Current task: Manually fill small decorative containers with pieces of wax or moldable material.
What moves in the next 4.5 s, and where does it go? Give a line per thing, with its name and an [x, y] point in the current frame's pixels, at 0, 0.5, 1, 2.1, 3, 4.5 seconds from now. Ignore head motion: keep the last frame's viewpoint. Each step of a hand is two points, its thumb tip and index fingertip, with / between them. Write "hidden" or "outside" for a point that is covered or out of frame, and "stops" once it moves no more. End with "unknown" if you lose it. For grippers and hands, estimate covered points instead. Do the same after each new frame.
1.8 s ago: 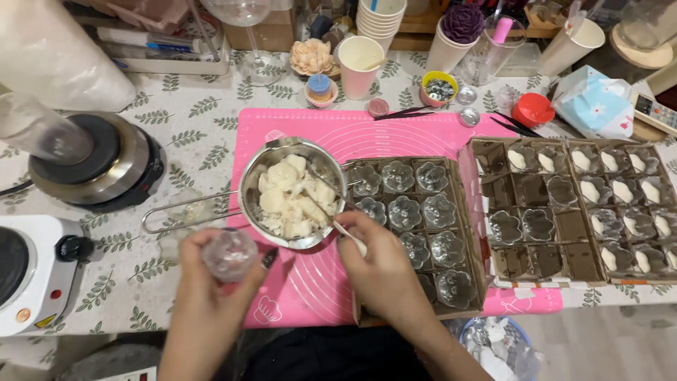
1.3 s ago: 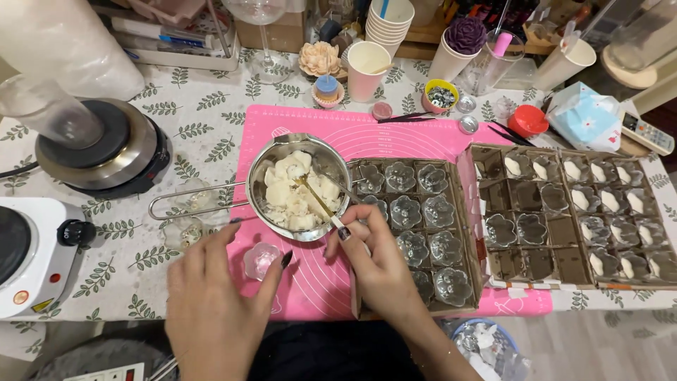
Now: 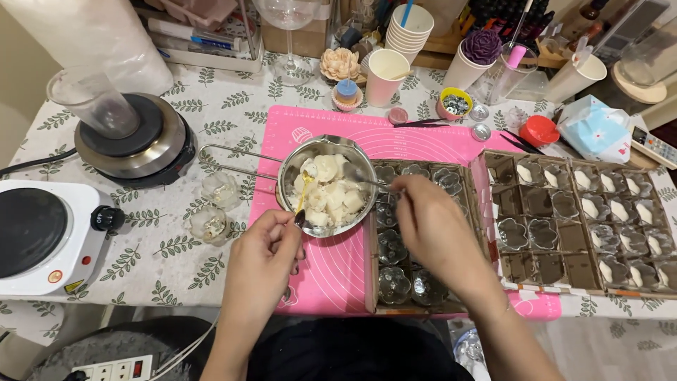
gold spoon with white handle: [300, 206] [308, 213] [304, 211] [313, 219] [301, 217] [313, 214]
small silver spoon: [372, 183] [343, 194] [362, 191] [360, 200] [355, 204] [356, 192]
left hand: [297, 226]/[300, 228] [302, 234]/[306, 238] [297, 236]/[301, 237] [315, 221]/[309, 213] [300, 224]/[299, 220] [306, 224]/[304, 212]
right hand: [403, 199]/[400, 186] [370, 220]/[363, 196] [392, 210]/[389, 195] [383, 227]/[380, 206] [385, 223]/[379, 211] [382, 206]/[379, 197]

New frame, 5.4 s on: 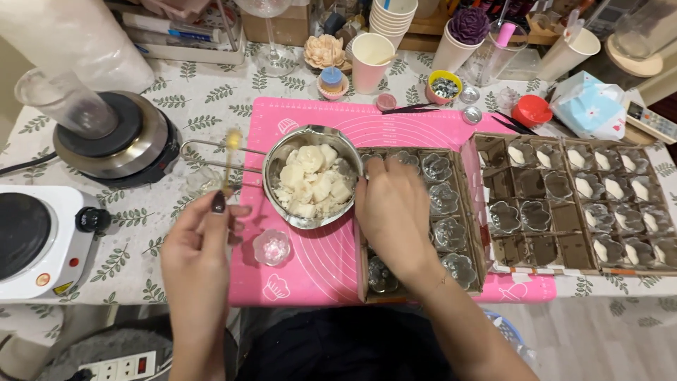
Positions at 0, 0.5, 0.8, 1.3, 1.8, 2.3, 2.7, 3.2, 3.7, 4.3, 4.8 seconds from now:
empty flower-shaped glass cup: [272, 248] [272, 248] [260, 250] [339, 240] [546, 202] [565, 200] [550, 224] stops
gold spoon with white handle: [225, 182] [290, 194] [358, 169] [526, 181] outside [634, 246] [630, 256] [589, 196] [601, 205] [425, 184] [320, 193]
small silver spoon: [352, 180] [340, 186] stops
flower-shaped glass cup with wax: [518, 155] [518, 155] [518, 155] [518, 155] [518, 155] [518, 155] [515, 154] [511, 154] [547, 118] [337, 169] [286, 184]
left hand: [222, 208]/[229, 195] [264, 236]/[234, 205] [290, 261]/[243, 222] [363, 261]/[327, 206] [545, 221]/[563, 181] [579, 221]/[587, 182] [535, 172]/[545, 145] [514, 164]/[509, 111] [560, 135]/[543, 83] [366, 180]/[355, 148] [297, 173]/[279, 152]
right hand: [364, 180]/[368, 185] [305, 245]/[296, 231] [379, 208]/[375, 192] [541, 216]/[537, 206] outside [650, 283]/[635, 270] [644, 293]/[630, 279] [594, 227]/[592, 214] [580, 218]/[570, 211] [437, 208]/[419, 201] [340, 231]/[343, 216]

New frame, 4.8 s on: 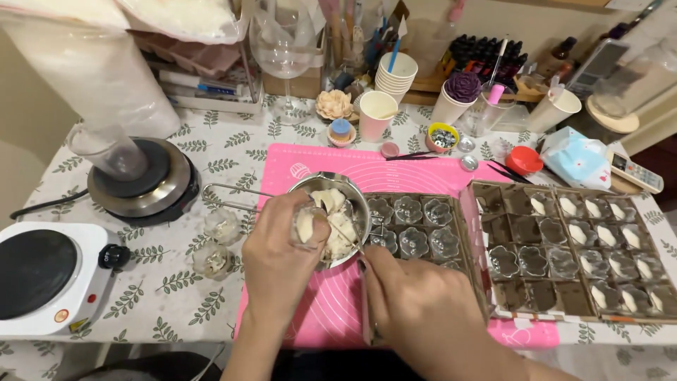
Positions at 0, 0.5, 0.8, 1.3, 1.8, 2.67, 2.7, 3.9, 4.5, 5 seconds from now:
gold spoon with white handle: [344, 236] [309, 231] [309, 228] [324, 226] [333, 227] hidden hidden hidden [361, 224] [354, 212]
flower-shaped glass cup with wax: [309, 226] [290, 226] [286, 228] [295, 232] [294, 228] [309, 223] [308, 219] [321, 211] [325, 226] [318, 226]
left hand: [320, 217]/[304, 197] [294, 219]/[282, 196] [296, 220]/[278, 203] [309, 228]/[294, 207] [311, 222]/[293, 201] [329, 220]/[312, 199] [328, 221]/[313, 199] [347, 215]/[326, 193] [349, 244]/[338, 213] [343, 244]/[332, 215]
right hand: [365, 275]/[366, 260] [330, 259]/[338, 259] [330, 237]/[340, 246] [346, 229]/[356, 239] [350, 237]/[358, 249] [375, 251]/[372, 243] [376, 248]/[373, 241] [379, 258]/[389, 261] [410, 258]/[391, 226] [398, 229]/[388, 217]

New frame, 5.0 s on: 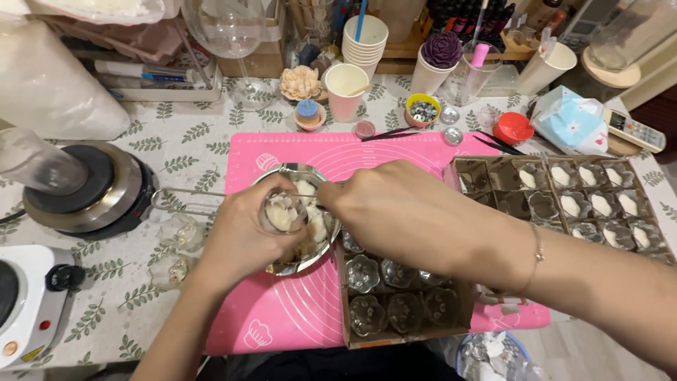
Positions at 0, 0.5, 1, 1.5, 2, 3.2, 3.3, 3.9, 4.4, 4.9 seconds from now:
gold spoon with white handle: [308, 197] [305, 194] [312, 204] [303, 209] [295, 217] [309, 214] [308, 214] [304, 206] [306, 200] [301, 195]
flower-shaped glass cup with wax: [282, 213] [292, 217] [283, 220] [259, 196] [259, 204] [271, 193] [267, 189] [274, 212] [270, 214] [277, 199]
left hand: [308, 232]/[294, 201] [314, 235]/[302, 210] [304, 238]/[296, 208] [288, 196]/[261, 178] [285, 202]/[257, 183] [301, 190]/[275, 170] [298, 191]/[274, 171] [301, 230]/[291, 199] [304, 235]/[289, 202] [300, 218]/[276, 177]
right hand: [360, 214]/[348, 200] [343, 190]/[347, 187] [331, 214]/[330, 215] [335, 240]/[339, 235] [332, 252]/[326, 237] [341, 248]/[338, 230] [336, 245]/[335, 220] [364, 238]/[344, 208] [318, 216]/[333, 209] [350, 212]/[339, 196]

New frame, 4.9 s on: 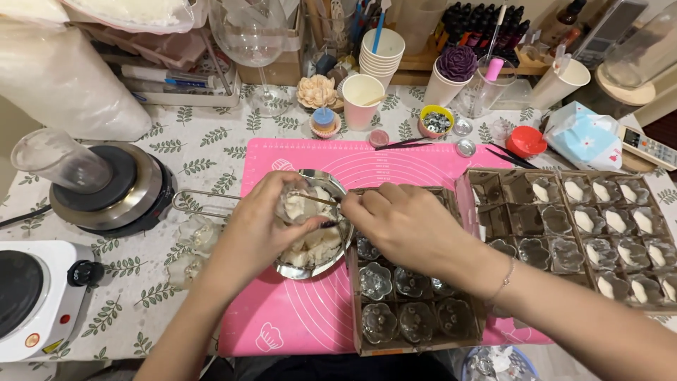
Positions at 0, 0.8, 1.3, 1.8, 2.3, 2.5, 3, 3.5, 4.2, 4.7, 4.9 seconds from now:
gold spoon with white handle: [323, 201] [315, 212] [317, 213] [321, 209] [326, 215] [329, 212] [327, 224] [320, 209] [323, 216] [322, 215] [332, 215]
flower-shaped glass cup with wax: [299, 204] [280, 207] [283, 224] [289, 219] [279, 203] [295, 207] [293, 213] [295, 225] [286, 228] [297, 216] [283, 200]
left hand: [321, 224]/[299, 183] [300, 222]/[279, 186] [304, 235]/[294, 207] [293, 244]/[298, 192] [297, 222]/[275, 181] [297, 232]/[294, 179] [315, 225]/[294, 195] [314, 226]/[300, 206] [309, 239]/[298, 216] [317, 222]/[300, 195] [305, 218]/[276, 180]
right hand: [370, 219]/[360, 203] [338, 235]/[352, 237] [336, 218]/[354, 222] [365, 232]/[350, 209] [360, 245]/[354, 223] [354, 240]/[355, 222] [349, 248]/[357, 248] [354, 225]/[355, 219] [344, 223]/[351, 227] [363, 236]/[360, 229] [362, 237]/[363, 231]

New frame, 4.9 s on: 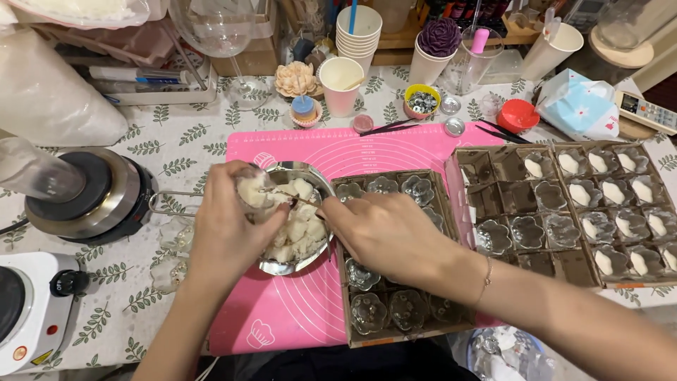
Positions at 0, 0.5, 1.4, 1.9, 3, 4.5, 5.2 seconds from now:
gold spoon with white handle: [307, 202] [303, 208] [281, 193] [292, 201] [289, 206] [295, 188] [317, 201]
flower-shaped glass cup with wax: [257, 190] [269, 197] [260, 211] [258, 211] [250, 201] [255, 174] [281, 190]
left hand: [283, 207]/[247, 170] [287, 209]/[260, 174] [280, 214]/[261, 189] [284, 221]/[272, 198] [280, 214]/[266, 190] [276, 182]/[252, 159] [298, 202]/[271, 165]
right hand: [341, 221]/[341, 215] [315, 234]/[329, 230] [303, 200]/[319, 201] [310, 209]/[330, 212] [332, 225]/[335, 221] [308, 203]/[330, 201] [333, 221]/[347, 226]

